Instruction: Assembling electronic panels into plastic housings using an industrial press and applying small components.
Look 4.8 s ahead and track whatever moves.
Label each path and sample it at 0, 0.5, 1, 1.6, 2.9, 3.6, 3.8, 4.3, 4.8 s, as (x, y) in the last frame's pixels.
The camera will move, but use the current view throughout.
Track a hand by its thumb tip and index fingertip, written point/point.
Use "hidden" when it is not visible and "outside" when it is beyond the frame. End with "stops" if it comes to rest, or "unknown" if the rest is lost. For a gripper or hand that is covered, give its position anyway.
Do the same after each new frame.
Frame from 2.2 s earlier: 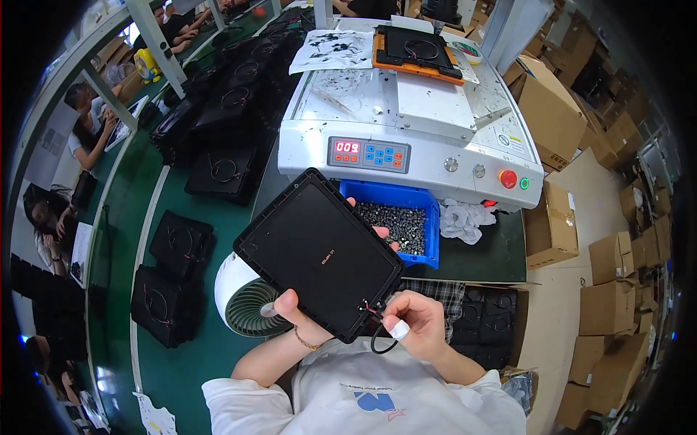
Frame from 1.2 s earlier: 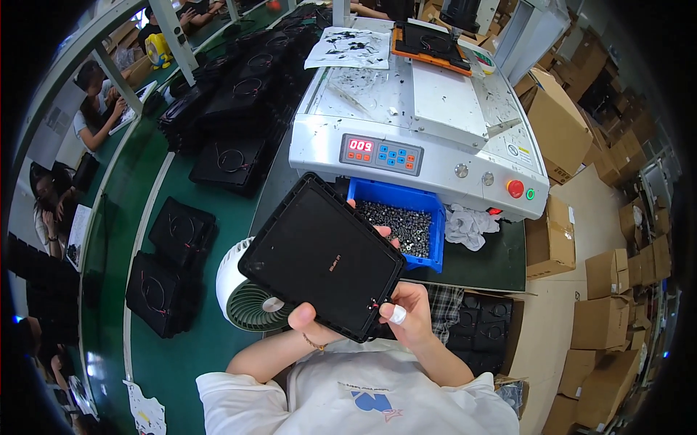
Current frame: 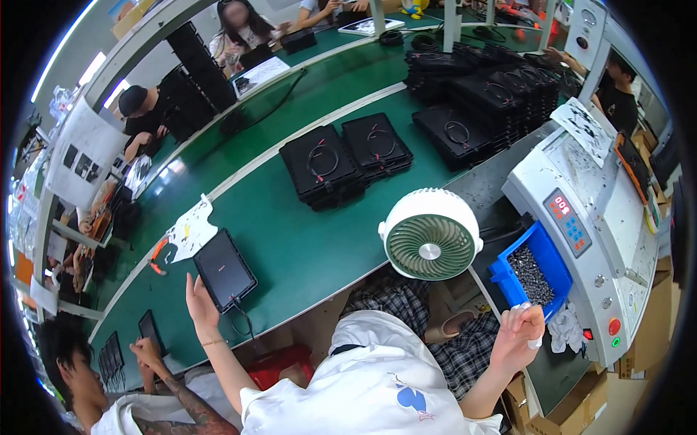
black plastic panel housing with cable: (224, 270) (225, 296) (225, 296) (225, 296) hidden hidden hidden hidden hidden
black plastic panel housing with cable: (450, 129) (450, 129) (450, 129) (439, 117) (535, 219) (529, 225) (528, 237) (528, 251) (527, 252)
left hand: (189, 271)/(206, 260) (179, 242)/(196, 244) (439, 134)/(433, 146) (419, 124)/(421, 121) (495, 202)/(511, 179) (503, 212)/(512, 189) (513, 232)/(518, 202) (518, 255)/(524, 225) (515, 259)/(523, 223)
right hand: (540, 331)/(523, 322) (536, 337)/(518, 330) (540, 363)/(523, 355) (535, 352)/(522, 351) (528, 297)/(528, 282) (546, 300)/(547, 290) (554, 321)/(561, 311) (514, 322)/(523, 307) (505, 323)/(520, 310)

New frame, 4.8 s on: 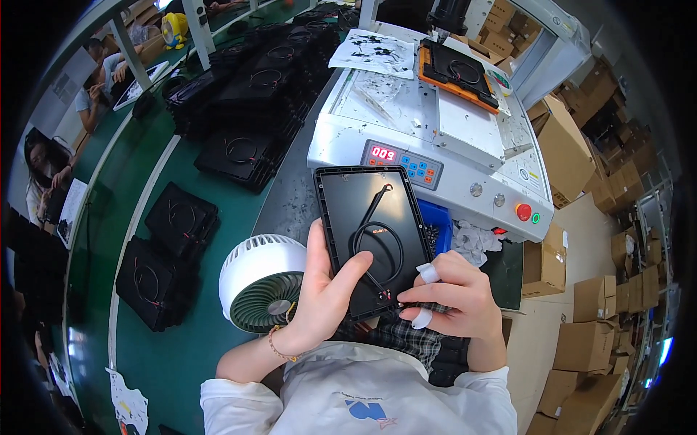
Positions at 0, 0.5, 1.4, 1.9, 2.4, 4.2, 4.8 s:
black plastic panel housing with cable: (457, 71) (457, 71) (457, 71) (457, 71) (470, 95) (434, 163) (412, 192)
black plastic panel housing with cable: (372, 238) (373, 238) (407, 236) (528, 231) (556, 242) (497, 90) (462, 71)
left hand: (363, 256)/(348, 211) (366, 253)/(351, 216) (398, 265)/(384, 222) (460, 114)/(422, 101) (488, 110)/(433, 60) (427, 201)/(370, 104) (402, 247)/(350, 138)
right hand: (402, 315)/(406, 299) (404, 324)/(407, 301) (403, 308)/(443, 206) (501, 289)/(541, 204) (527, 280)/(566, 209) (517, 237)/(547, 208) (460, 74)/(473, 62)

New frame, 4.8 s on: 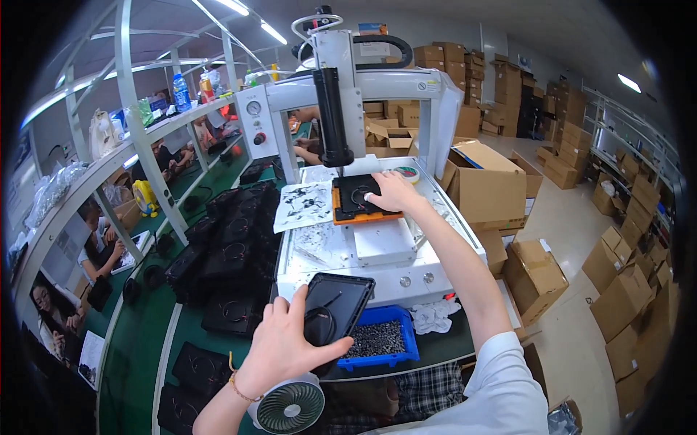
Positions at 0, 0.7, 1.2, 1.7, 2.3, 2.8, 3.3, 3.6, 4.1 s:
black plastic panel housing with cable: (330, 315) (328, 323) (338, 323) (383, 353) (392, 387) (305, 348) (310, 354) (315, 360) (316, 362)
left hand: (348, 347)/(296, 292) (349, 355)/(299, 300) (356, 361)/(305, 303) (348, 348)/(333, 318) (347, 367)/(412, 366) (274, 362)/(311, 317) (292, 370)/(323, 320) (306, 381)/(329, 324) (303, 384)/(334, 327)
right hand: (366, 194)/(374, 175) (363, 190)/(367, 177) (402, 230)/(392, 231) (429, 304)/(409, 304) (410, 374)/(401, 366) (431, 398)/(418, 387) (378, 398)/(375, 393) (371, 391)/(374, 392) (370, 391)/(374, 395)

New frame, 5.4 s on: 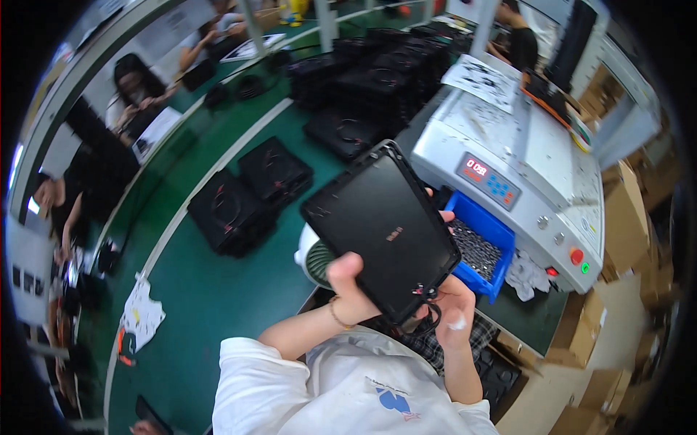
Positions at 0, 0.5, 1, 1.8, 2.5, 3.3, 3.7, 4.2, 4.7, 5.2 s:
black plastic panel housing with cable: (381, 232) (186, 339) (185, 363) (185, 363) hidden hidden hidden hidden hidden hidden
black plastic panel housing with cable: (343, 128) (343, 128) (343, 128) (336, 129) (435, 167) (455, 208) (462, 227) (461, 230) (464, 229) (491, 234)
left hand: (344, 243)/(416, 188) (152, 344)/(172, 323) (154, 297)/(175, 293) (323, 133)/(329, 137) (361, 187)/(387, 140) (445, 238)/(434, 188) (455, 255)/(447, 206) (457, 258)/(450, 211) (460, 259)/(453, 212) (457, 257)/(461, 231)
right hand: (454, 309)/(426, 280) (487, 308)/(449, 290) (486, 309)/(450, 298) (497, 312)/(484, 308) (451, 256)/(446, 240) (511, 277)/(511, 271) (471, 296)/(476, 285) (464, 303)/(465, 284) (477, 286)/(502, 251) (471, 300)/(517, 223)

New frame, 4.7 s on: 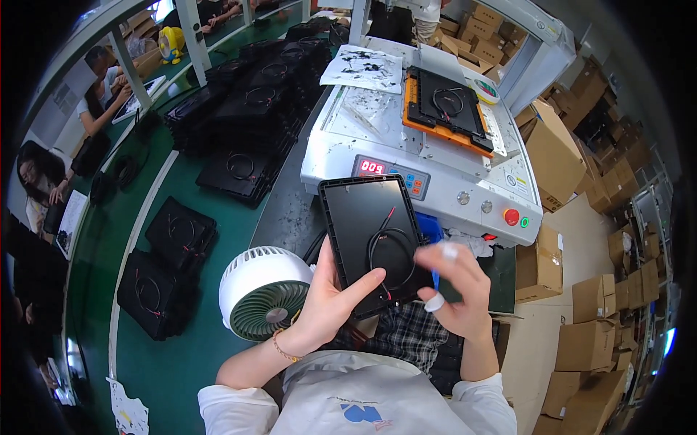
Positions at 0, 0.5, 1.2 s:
black plastic panel housing with cable: (376, 244) (409, 242) (531, 242)
left hand: (382, 275)/(360, 226) (378, 275)/(376, 242) (476, 122)/(423, 74)
right hand: (411, 294)/(425, 253) (409, 310)/(433, 217) (513, 282)/(543, 232)

